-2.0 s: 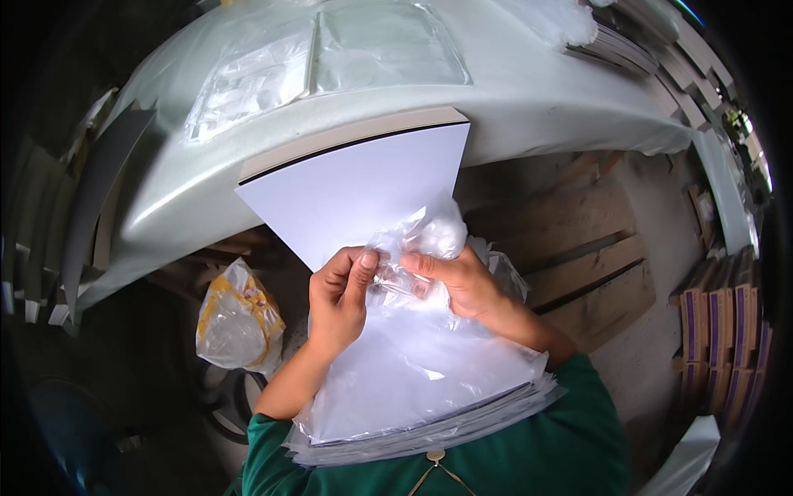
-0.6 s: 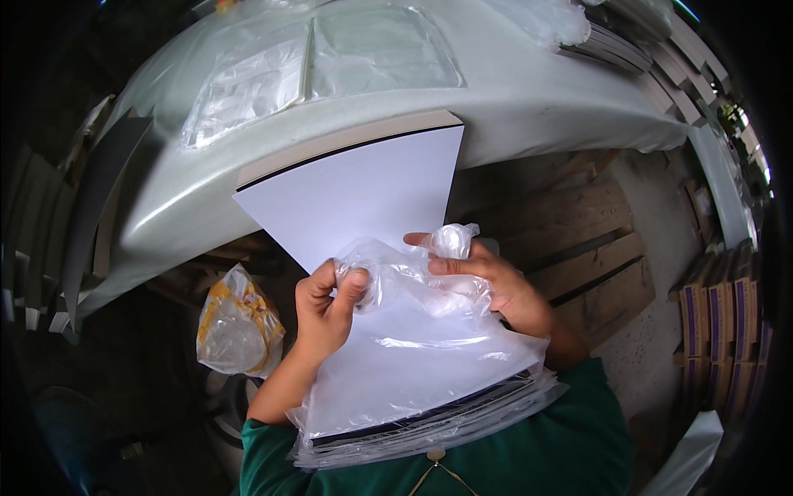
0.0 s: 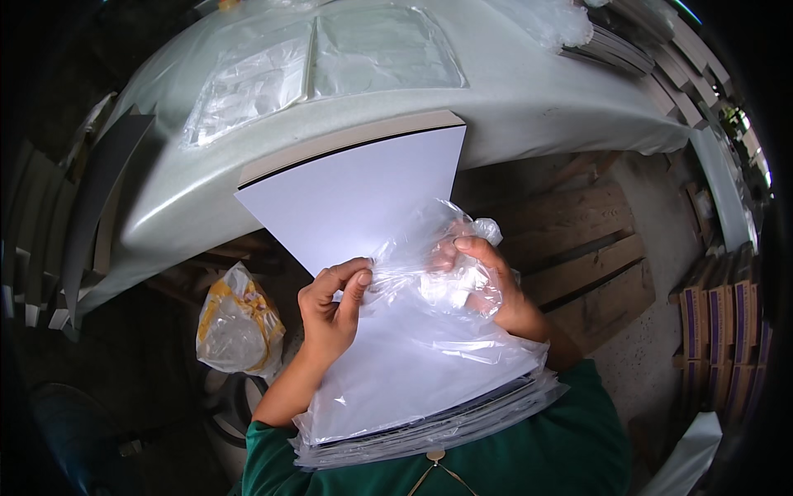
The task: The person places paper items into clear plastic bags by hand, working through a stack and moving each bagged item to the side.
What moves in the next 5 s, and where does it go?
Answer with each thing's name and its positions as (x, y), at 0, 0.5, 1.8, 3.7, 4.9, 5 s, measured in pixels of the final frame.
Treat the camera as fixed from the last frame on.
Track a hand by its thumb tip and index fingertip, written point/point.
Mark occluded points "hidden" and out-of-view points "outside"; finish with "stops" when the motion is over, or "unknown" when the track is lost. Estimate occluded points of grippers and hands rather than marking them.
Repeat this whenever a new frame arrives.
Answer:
bunch of clear plastic bags: (477, 238) (483, 238) (514, 243) (398, 227) (416, 232) (414, 232)
clear plastic bag: (421, 260) (408, 280) (407, 276) (414, 363) stops
left hand: (366, 275)/(363, 279) (331, 263)/(342, 265) (302, 257)/(318, 263) (421, 299)/(408, 257) (372, 249)/(370, 258) (368, 242)/(370, 242)
right hand: (459, 243)/(440, 241) (465, 238)/(445, 250) (510, 247)/(469, 225) (418, 217)/(380, 198) (411, 235)/(400, 221) (413, 236)/(399, 226)

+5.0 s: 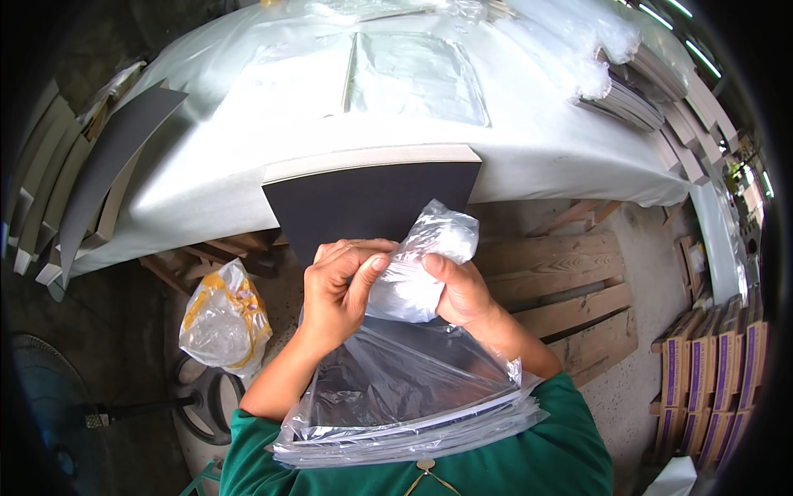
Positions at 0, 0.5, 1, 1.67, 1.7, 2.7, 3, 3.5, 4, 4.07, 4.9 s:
bunch of clear plastic bags: (428, 254) (444, 267) (497, 233) (474, 245) (497, 234) (476, 282) (439, 273) (420, 249) (420, 265) (424, 253) (436, 267)
clear plastic bag: hidden (374, 280) (415, 276) (358, 253) (370, 252) (388, 281) (381, 321) (437, 375) stops
black and white paper sheet: (365, 211) (365, 211) (365, 211) (365, 211) (365, 211) (389, 281) (382, 321) (437, 375) stops
left hand: (384, 257)/(385, 258) (325, 227)/(338, 249) (339, 320)/(349, 327) (219, 310)/(206, 244) (240, 301)/(227, 239) (334, 278)/(329, 275) (353, 313)/(345, 308) (414, 286)/(402, 266) (386, 268)/(384, 283) (382, 265)/(379, 279) (391, 269)/(390, 279)
right hand: (427, 258)/(414, 247) (431, 291)/(412, 277) (469, 253)/(453, 248) (434, 254)/(436, 225) (453, 235)/(455, 221) (459, 290)/(445, 280) (430, 287)/(427, 278) (435, 267)/(391, 234) (421, 267)/(410, 260) (425, 263)/(413, 256) (426, 267)/(414, 263)

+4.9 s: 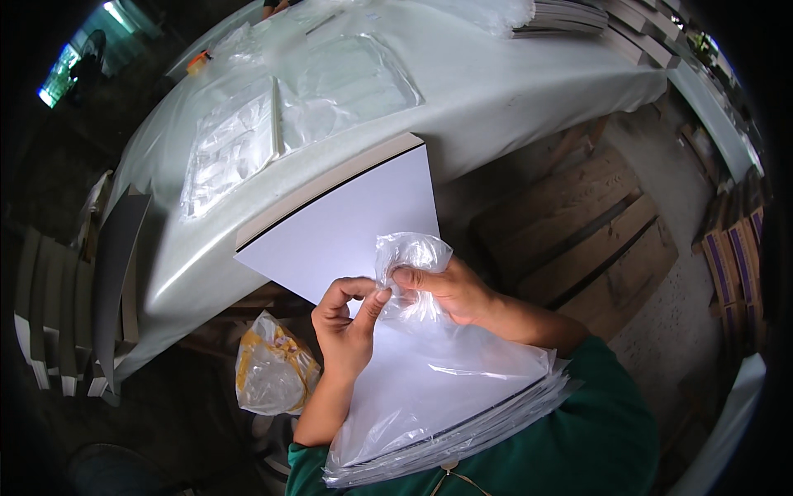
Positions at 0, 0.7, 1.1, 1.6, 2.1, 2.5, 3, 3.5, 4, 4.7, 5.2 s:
bunch of clear plastic bags: (415, 267) (414, 260) (397, 261) (416, 262) (446, 269) (451, 283) (504, 212) (542, 262) (455, 257) (394, 270) (392, 265)
clear plastic bag: hidden hidden hidden (356, 295) (344, 310) (347, 313) (336, 215) (410, 332) (407, 347) (434, 382) (434, 382)
black and white paper sheet: (347, 229) (347, 229) (347, 229) (347, 229) (347, 229) (347, 229) (379, 259) (411, 335) (407, 347) (434, 382) (434, 382)
left hand: (370, 285)/(377, 293) (368, 287)/(371, 290) (367, 293)/(360, 306) (317, 288)/(323, 285) (301, 302)/(310, 298) (305, 298)/(309, 297) (242, 282)/(229, 252) (313, 371)/(313, 347) (340, 325)/(339, 321) (381, 282)/(370, 278) (360, 280)/(359, 276)
right hand: (402, 272)/(393, 271) (404, 269)/(392, 267) (390, 287)/(378, 280) (409, 301)/(383, 288) (434, 281)/(425, 291) (451, 313)/(419, 298) (433, 168)/(416, 133) (511, 295)/(488, 271) (446, 265)/(441, 261) (395, 262)/(385, 271) (404, 259)/(391, 259)

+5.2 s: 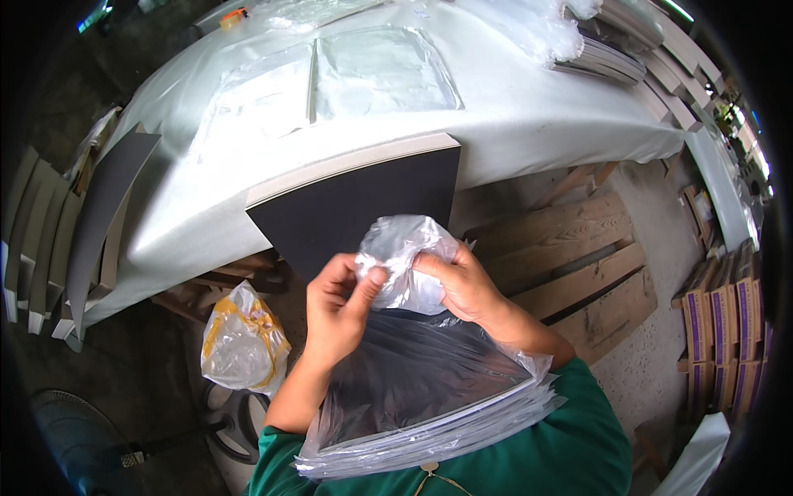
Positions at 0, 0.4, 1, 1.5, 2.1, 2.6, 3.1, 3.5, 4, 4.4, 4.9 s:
bunch of clear plastic bags: (404, 258) (408, 264) (404, 270) (407, 273) (437, 258) (453, 228) (487, 241) (472, 257) (451, 261) (507, 249) (458, 265)
clear plastic bag: hidden hidden hidden hidden (382, 294) (419, 277) (375, 283) (370, 307) (357, 220) (408, 352) (398, 346)
black and white paper sheet: (353, 205) (353, 205) (353, 205) (353, 205) (353, 205) (353, 205) (353, 205) (353, 205) (353, 205) (408, 347) (398, 346)
left hand: (371, 266)/(370, 262) (389, 282)/(377, 275) (371, 276)/(371, 285) (376, 272)/(375, 276) (359, 313)/(366, 317) (381, 280)/(384, 256) (237, 284)/(261, 258) (252, 285)/(275, 259) (245, 269)/(237, 230) (297, 387)/(299, 377) (323, 303)/(326, 301)
right hand: (416, 254)/(402, 252) (412, 259)/(399, 257) (399, 268)/(395, 266) (404, 270)/(397, 261) (429, 274)/(413, 264) (427, 236)/(428, 241) (487, 241)/(470, 256) (462, 281)/(435, 275) (476, 169)/(482, 174) (524, 291)/(517, 281) (447, 272)/(444, 269)

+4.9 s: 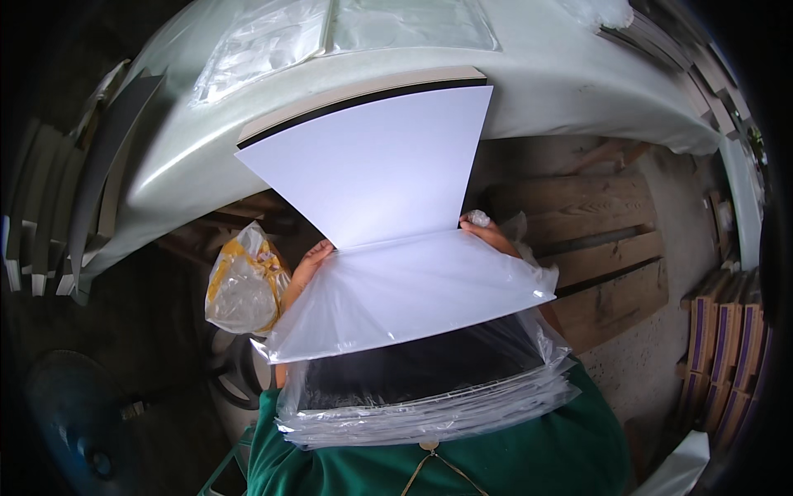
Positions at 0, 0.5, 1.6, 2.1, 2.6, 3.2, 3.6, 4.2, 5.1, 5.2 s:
bunch of clear plastic bags: (481, 221) (450, 198) (466, 197) (526, 153) (492, 223) (483, 182) (540, 208) hidden hidden hidden
clear plastic bag: (409, 298) (409, 321) (409, 321) (409, 321) (409, 321) (409, 321) (409, 321) (409, 321) hidden hidden
clear plastic bag: hidden hidden (416, 215) (463, 253) (374, 231) (379, 157) (416, 279) (402, 304) (427, 316) (427, 316)
clear plastic bag: hidden hidden hidden hidden hidden hidden hidden (500, 218) (445, 219) (458, 227)
black and white paper sheet: (409, 298) (409, 321) (409, 321) (409, 321) (409, 321) (409, 321) (409, 321) (409, 321) hidden hidden
black and white paper sheet: (378, 167) (378, 167) (378, 167) (378, 167) (378, 167) (377, 176) (415, 284) (402, 304) (427, 316) (427, 316)
left hand: (335, 246)/(338, 244) (406, 220)/(387, 197) (361, 179)/(376, 182) (399, 315)/(403, 307) (254, 208)/(277, 201) (258, 190)/(258, 162) (310, 262)/(316, 255) (329, 255)/(329, 254) (400, 172)/(402, 189) (407, 177)/(405, 194)
right hand: (468, 226)/(466, 223) (474, 148)/(401, 127) (458, 196)/(455, 204) (504, 195)/(519, 192) (503, 241)/(478, 217) (514, 137)/(499, 98) (530, 248)/(524, 226) (491, 195)/(483, 195) (448, 180)/(442, 177) (457, 183)/(452, 187)

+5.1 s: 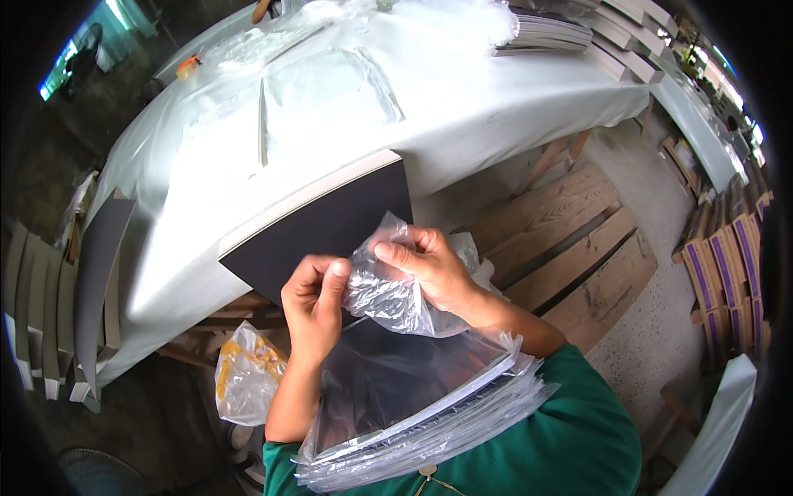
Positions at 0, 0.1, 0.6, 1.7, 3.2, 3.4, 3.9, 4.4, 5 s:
clear plastic bag: (390, 285) (406, 288) (411, 291) (324, 231) (343, 349) (340, 356) (342, 350) (349, 359) (396, 359)
bunch of clear plastic bags: hidden hidden hidden hidden hidden hidden hidden (465, 265) (414, 247)
black and white paper sheet: (322, 236) (322, 236) (322, 236) (371, 265) (343, 349) (340, 356) (342, 350) (349, 359) (396, 359)
left hand: (341, 258)/(349, 271) (350, 259)/(354, 273) (355, 349)/(360, 346) (217, 276)/(207, 263) (317, 325)/(321, 324) (314, 333)/(316, 329) (266, 399)/(287, 367) (275, 412)/(298, 369) (401, 290)/(392, 259)
right hand: (383, 253)/(378, 251) (391, 253)/(388, 257) (412, 236)/(400, 247) (411, 189)/(394, 151) (422, 276)/(424, 268) (415, 276)/(420, 268) (442, 287)/(442, 285) (462, 272)/(462, 267) (428, 264)/(410, 244)

